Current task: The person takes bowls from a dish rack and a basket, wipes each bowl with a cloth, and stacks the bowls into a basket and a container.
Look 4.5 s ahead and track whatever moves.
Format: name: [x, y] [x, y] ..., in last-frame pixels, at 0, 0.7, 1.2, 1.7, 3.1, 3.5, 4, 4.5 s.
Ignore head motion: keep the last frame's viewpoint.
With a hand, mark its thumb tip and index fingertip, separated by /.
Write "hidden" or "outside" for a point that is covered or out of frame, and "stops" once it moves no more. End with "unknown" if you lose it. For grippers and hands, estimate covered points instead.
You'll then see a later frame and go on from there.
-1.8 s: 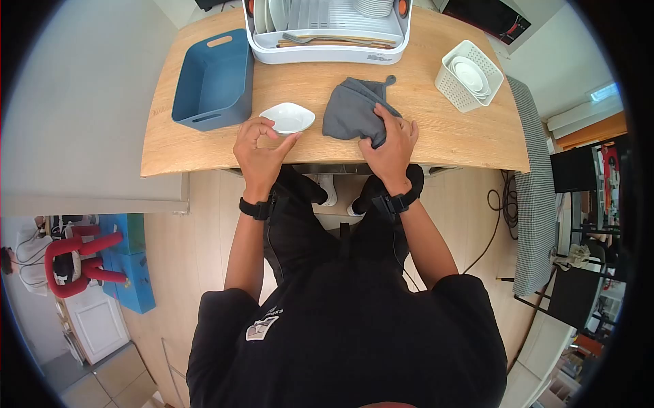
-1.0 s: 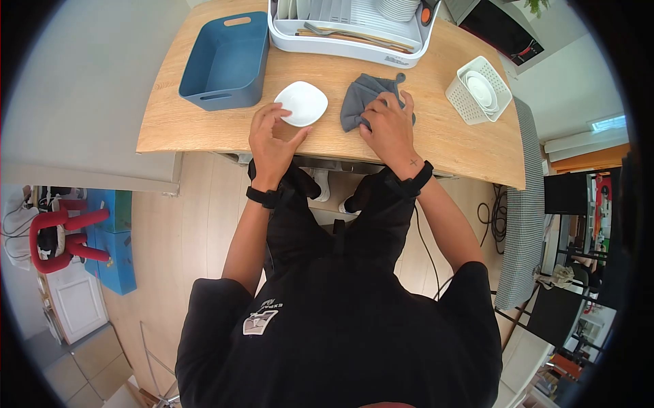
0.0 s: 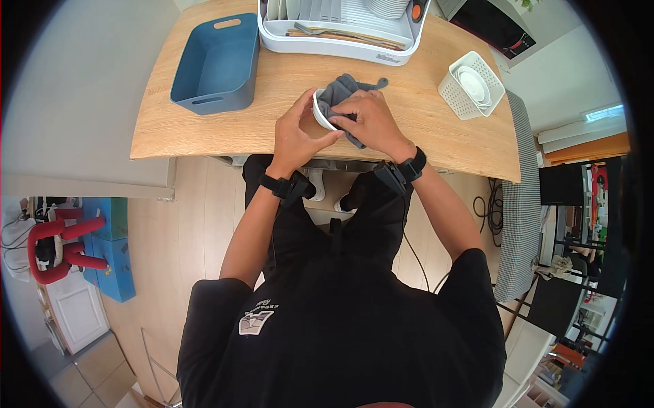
gray cloth: [344, 100] [353, 111] [358, 91] [373, 94] [335, 121] [342, 92] [331, 128] [351, 108]
squarish white bowl: [324, 109] [327, 111] [330, 114] [329, 112] [313, 92] [319, 103] [298, 83] [311, 96]
left hand: [343, 134]/[316, 91] [341, 141]/[321, 94] [340, 138]/[315, 96] [326, 114]/[312, 110] [312, 116]/[315, 110] [313, 119]/[318, 113] [285, 105]/[297, 111] [300, 110]/[307, 116]
right hand: [336, 120]/[334, 114] [336, 130]/[334, 126] [347, 113]/[344, 109] [367, 102]/[372, 95] [324, 112]/[329, 106] [334, 86]/[338, 80] [309, 120]/[317, 119] [344, 76]/[345, 78]

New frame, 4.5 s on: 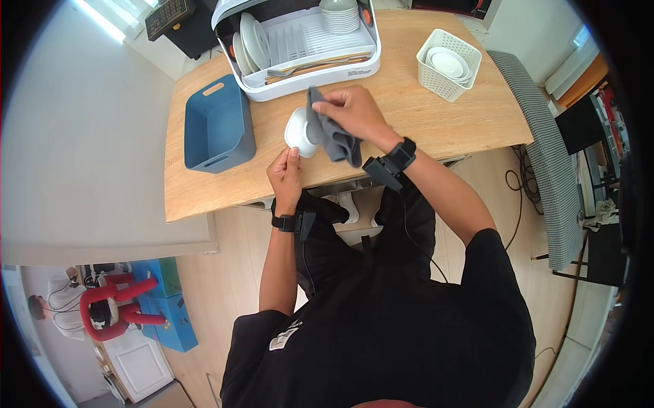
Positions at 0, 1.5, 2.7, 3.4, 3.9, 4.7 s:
gray cloth: [332, 133] [402, 113] [416, 112] stops
squarish white bowl: [299, 133] [320, 128] hidden hidden hidden [342, 0]
left hand: [293, 148]/[303, 152] [313, 147]/[308, 138] [339, 8]/[335, 4] [337, 11]/[336, 5] [441, 49]/[438, 43] [450, 78]/[452, 74]
right hand: [315, 107]/[320, 107] [409, 145]/[405, 134] [462, 198]/[465, 183] [436, 162]/[427, 144] [405, 143]/[404, 127] [408, 145]/[407, 134]

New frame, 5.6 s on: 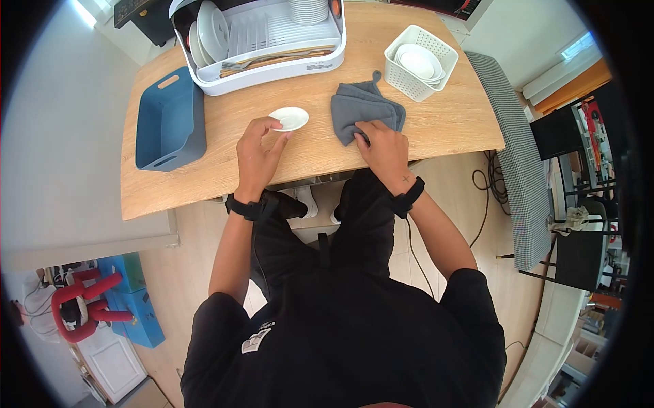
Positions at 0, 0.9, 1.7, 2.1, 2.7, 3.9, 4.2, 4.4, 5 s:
gray cloth: [365, 109] [334, 104] [291, 109] [282, 113] [282, 116] [290, 112] [284, 113] [289, 110] [282, 117]
small round white dish: [288, 119] [275, 130] [269, 141] [274, 143] [262, 133] [272, 128] [272, 135] [263, 137] [266, 137]
left hand: [289, 134]/[280, 126] [297, 147]/[270, 115] [299, 151]/[267, 120] [302, 156]/[269, 117] [291, 144]/[257, 112] [290, 140]/[269, 108] [292, 144]/[272, 113] [282, 143]/[257, 132] [280, 141]/[276, 142]
right hand: [359, 135]/[360, 126] [336, 125]/[336, 116] [297, 136]/[294, 129] [289, 136]/[287, 128] [292, 138]/[288, 127] [295, 134]/[291, 123] [295, 130]/[292, 119] [302, 121]/[303, 109] [296, 115]/[298, 103]

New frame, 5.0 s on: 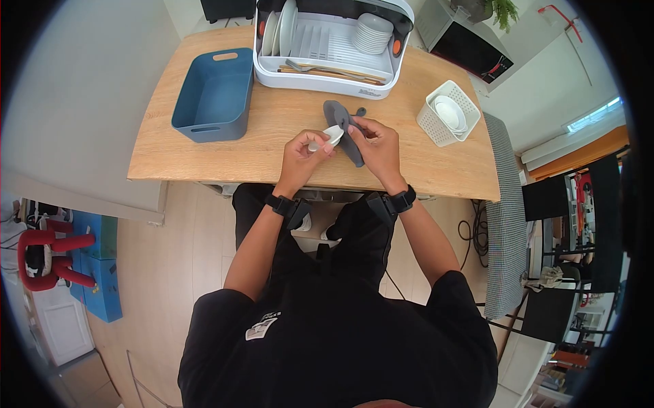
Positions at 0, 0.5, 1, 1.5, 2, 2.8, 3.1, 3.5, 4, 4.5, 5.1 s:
gray cloth: [343, 125] [346, 132] [342, 126] [335, 134] [345, 153] [352, 137] [407, 113] [391, 142] stops
small round white dish: [328, 138] [324, 137] [335, 142] [319, 133] [320, 132] [329, 140] [327, 139] [323, 137] [324, 137] [349, 84] [374, 23]
left hand: [330, 146]/[324, 146] [339, 156]/[319, 128] [346, 163]/[329, 128] [334, 150]/[318, 121] [338, 151]/[312, 114] [342, 161]/[322, 121] [339, 157]/[319, 119] [337, 154]/[314, 118] [336, 156]/[314, 118] [364, 100]/[337, 73] [388, 35]/[359, 17]
right hand: [350, 128]/[353, 119] [348, 132]/[350, 124] [345, 127]/[346, 118] [337, 138]/[337, 129] [345, 140]/[341, 131] [362, 133]/[359, 125] [424, 114]/[424, 105] [416, 148]/[418, 142] [460, 162]/[470, 156] stops

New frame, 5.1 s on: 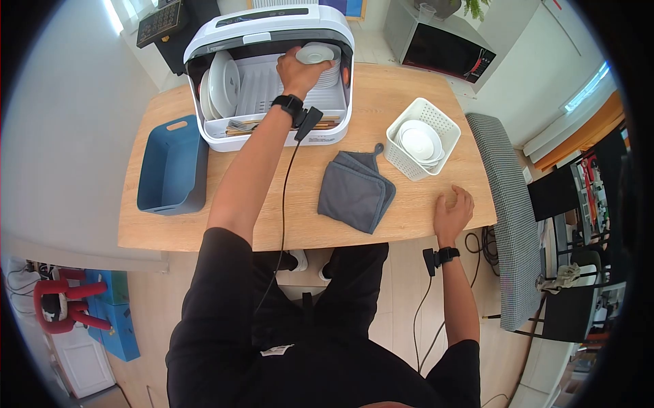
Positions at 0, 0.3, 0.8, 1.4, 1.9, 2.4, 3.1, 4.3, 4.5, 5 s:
gray cloth: [356, 191] [356, 191] [356, 191] [356, 191] [356, 191] [356, 191] [356, 191] [344, 184] [349, 178] [305, 186]
small round white dish: [417, 142] [417, 142] [417, 142] [417, 142] [417, 142] [424, 144] [347, 146] [279, 202] stops
left hand: [332, 64]/[300, 51] [339, 60]/[308, 48] [336, 58]/[317, 46] [366, 97]/[363, 83] [419, 180]/[428, 152] [420, 169]/[428, 152] [349, 152]/[351, 144] [285, 223]/[266, 186] [284, 223]/[261, 184] [286, 226]/[258, 183]

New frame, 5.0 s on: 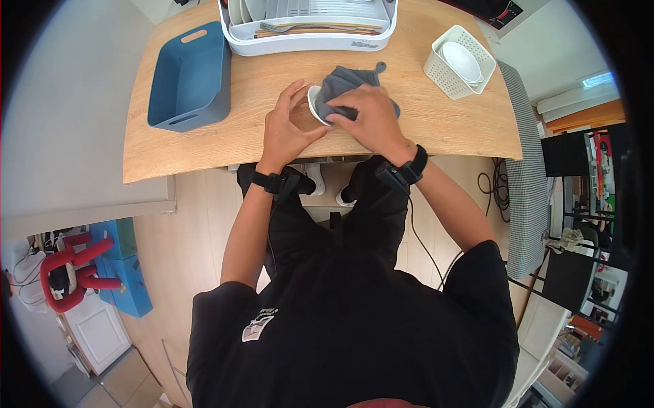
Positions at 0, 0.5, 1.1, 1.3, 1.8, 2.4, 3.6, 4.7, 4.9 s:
gray cloth: [347, 90] [342, 93] [328, 115] [333, 125] [336, 132] [347, 129] [345, 130] [352, 124] [352, 124]
left hand: [331, 127]/[301, 80] [331, 127]/[310, 85] [327, 123]/[307, 94] [327, 128]/[306, 88] [328, 130]/[307, 89] [328, 125]/[304, 89] [307, 100]/[296, 113] [312, 102]/[302, 108] [312, 103]/[302, 109]
right hand: [333, 118]/[333, 106] [326, 106]/[324, 97] [318, 112]/[319, 98] [323, 108]/[323, 96] [318, 110]/[317, 102] [324, 105]/[324, 97] [330, 105]/[333, 94] [384, 169]/[377, 165] [378, 175]/[374, 172]

